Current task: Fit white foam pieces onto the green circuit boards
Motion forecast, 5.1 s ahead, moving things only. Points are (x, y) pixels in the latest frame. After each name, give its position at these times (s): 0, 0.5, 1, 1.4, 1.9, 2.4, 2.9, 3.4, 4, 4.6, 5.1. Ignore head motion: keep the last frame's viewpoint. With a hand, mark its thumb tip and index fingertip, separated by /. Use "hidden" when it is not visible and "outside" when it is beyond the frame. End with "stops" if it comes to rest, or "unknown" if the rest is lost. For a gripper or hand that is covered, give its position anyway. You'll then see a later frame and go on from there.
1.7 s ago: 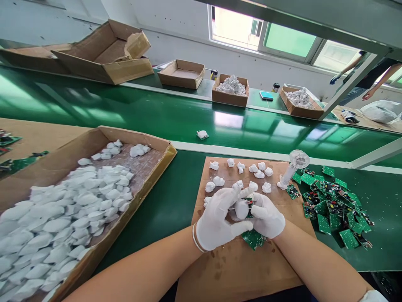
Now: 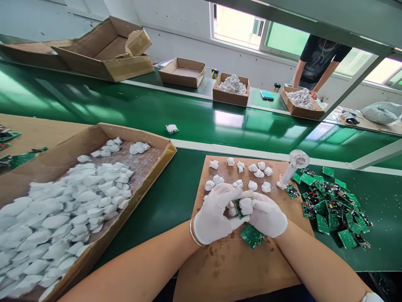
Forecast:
green circuit board: (238, 209) (240, 209) (242, 211) (242, 211) (242, 210) (239, 213) (239, 217) (242, 217) (243, 216) (241, 211) (258, 216)
white foam piece: (246, 206) (246, 205) (246, 208) (246, 210) (248, 207) (246, 212) (245, 216) (247, 216) (251, 214) (247, 210) (263, 217)
left hand: (245, 212)/(245, 192) (246, 213)/(242, 185) (244, 211)/(257, 193) (244, 212)/(253, 195) (247, 216)/(246, 196) (247, 218)/(248, 206) (250, 226)/(254, 208) (249, 226)/(252, 198) (250, 227)/(252, 195) (247, 224)/(244, 184) (249, 223)/(242, 186)
right hand: (255, 200)/(240, 199) (241, 206)/(233, 198) (244, 207)/(240, 202) (248, 201)/(243, 205) (244, 214)/(240, 204) (239, 225)/(242, 207) (241, 220)/(248, 221) (248, 206)/(235, 209) (241, 218)/(243, 219) (241, 211)/(232, 201) (246, 218)/(234, 202)

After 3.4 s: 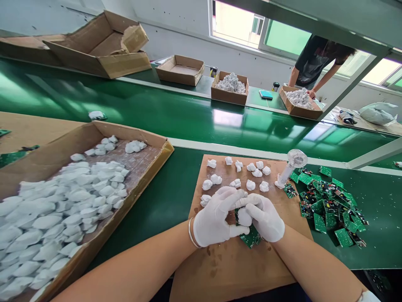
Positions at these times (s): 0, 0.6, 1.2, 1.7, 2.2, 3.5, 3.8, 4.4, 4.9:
green circuit board: (239, 216) (241, 215) (238, 211) (255, 216) (257, 220) (229, 169) (228, 161) (224, 142) (224, 142)
white foam piece: (244, 216) (248, 214) (244, 210) (260, 217) (262, 219) hidden hidden (223, 139) (223, 139)
green circuit board: (249, 237) (249, 237) (249, 237) (249, 237) (249, 237) (249, 237) (249, 237) (249, 237) (240, 192)
white foam piece: (264, 186) (264, 186) (264, 186) (264, 186) (264, 186) hidden hidden hidden (261, 177)
left hand: (246, 226)/(250, 197) (248, 226)/(249, 195) (245, 223)/(242, 184) (246, 222)/(240, 185) (243, 215)/(249, 199) (219, 159)/(214, 152) (217, 138)/(213, 138) (243, 243)/(259, 221) (242, 200)/(244, 180)
right hand: (245, 206)/(233, 209) (239, 217)/(240, 218) (239, 210)/(229, 200) (243, 217)/(232, 201) (240, 216)/(238, 212) (258, 197)/(256, 177) unknown

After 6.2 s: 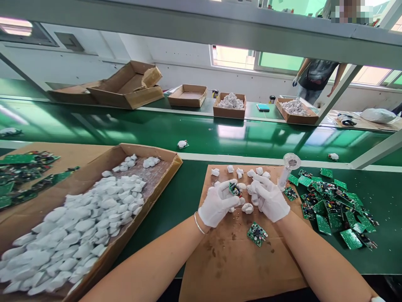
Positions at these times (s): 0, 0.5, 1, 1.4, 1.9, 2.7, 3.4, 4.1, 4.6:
green circuit board: (234, 190) (238, 194) (242, 203) (243, 211) (244, 207) (244, 211) (240, 233) (245, 239) (243, 240)
white foam piece: (251, 190) (251, 194) (249, 203) (250, 210) (250, 208) (249, 211) (246, 242) (251, 247) (249, 250)
left hand: (240, 198)/(237, 182) (242, 202)/(239, 181) (245, 211)/(247, 193) (249, 220)/(250, 199) (249, 219)/(252, 193) (249, 218)/(250, 196) (238, 261)/(255, 198) (259, 264)/(260, 209) (240, 268)/(252, 195)
right hand: (254, 185)/(251, 175) (252, 192)/(251, 191) (247, 202)/(251, 208) (248, 212)/(248, 198) (247, 211)/(247, 197) (245, 215)/(240, 197) (245, 209)/(244, 208) (240, 218)/(239, 214) (248, 202)/(238, 212)

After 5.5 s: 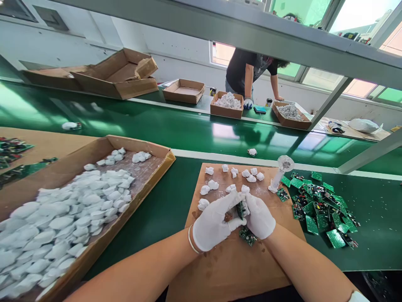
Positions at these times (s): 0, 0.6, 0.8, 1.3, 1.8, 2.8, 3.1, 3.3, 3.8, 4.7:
left hand: (241, 217)/(244, 195) (243, 218)/(245, 197) (242, 219)/(244, 198) (238, 213)/(236, 191) (238, 215)/(242, 192) (238, 213)/(247, 193) (241, 213)/(246, 218) (239, 211)/(247, 198) (240, 215)/(244, 196) (239, 213)/(237, 197)
right hand: (246, 193)/(238, 207) (246, 195)/(238, 208) (243, 197)/(238, 206) (237, 204)/(233, 206) (243, 203)/(238, 205) (254, 190)/(241, 201) (242, 197)/(244, 208) (249, 191)/(246, 205) (250, 188)/(241, 201) (244, 198)/(247, 210)

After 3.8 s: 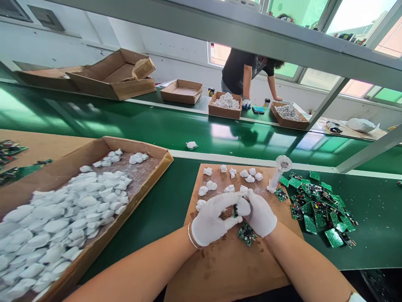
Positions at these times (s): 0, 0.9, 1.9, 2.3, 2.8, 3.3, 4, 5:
white foam piece: (243, 206) (239, 203) (234, 206) (232, 206) (233, 211) (235, 210) (235, 214) (234, 207)
right hand: (248, 189)/(239, 202) (242, 198)/(245, 211) (233, 210)/(233, 208) (234, 208)/(232, 206) (242, 201)/(235, 212) (240, 201)/(234, 205) (236, 206)/(235, 215) (230, 204)/(235, 212)

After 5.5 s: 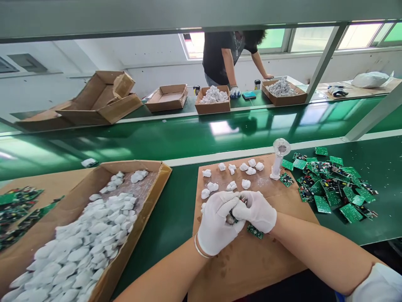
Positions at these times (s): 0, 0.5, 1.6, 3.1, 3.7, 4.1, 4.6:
green circuit board: (232, 217) (232, 216) (233, 215) (229, 210) (201, 181) hidden hidden
white foam piece: (237, 211) (239, 212) (239, 210) (230, 208) (202, 178) hidden hidden
left hand: (239, 210)/(242, 201) (244, 211)/(245, 199) (245, 214)/(240, 198) (241, 218)/(237, 196) (212, 179)/(202, 170) (206, 161)/(199, 154) (216, 141)/(211, 141)
right hand: (231, 212)/(234, 210) (233, 199)/(239, 211) (232, 206)/(235, 212) (239, 214)/(229, 207) (248, 179)/(247, 171) (246, 187)/(240, 179) (244, 183)/(239, 177)

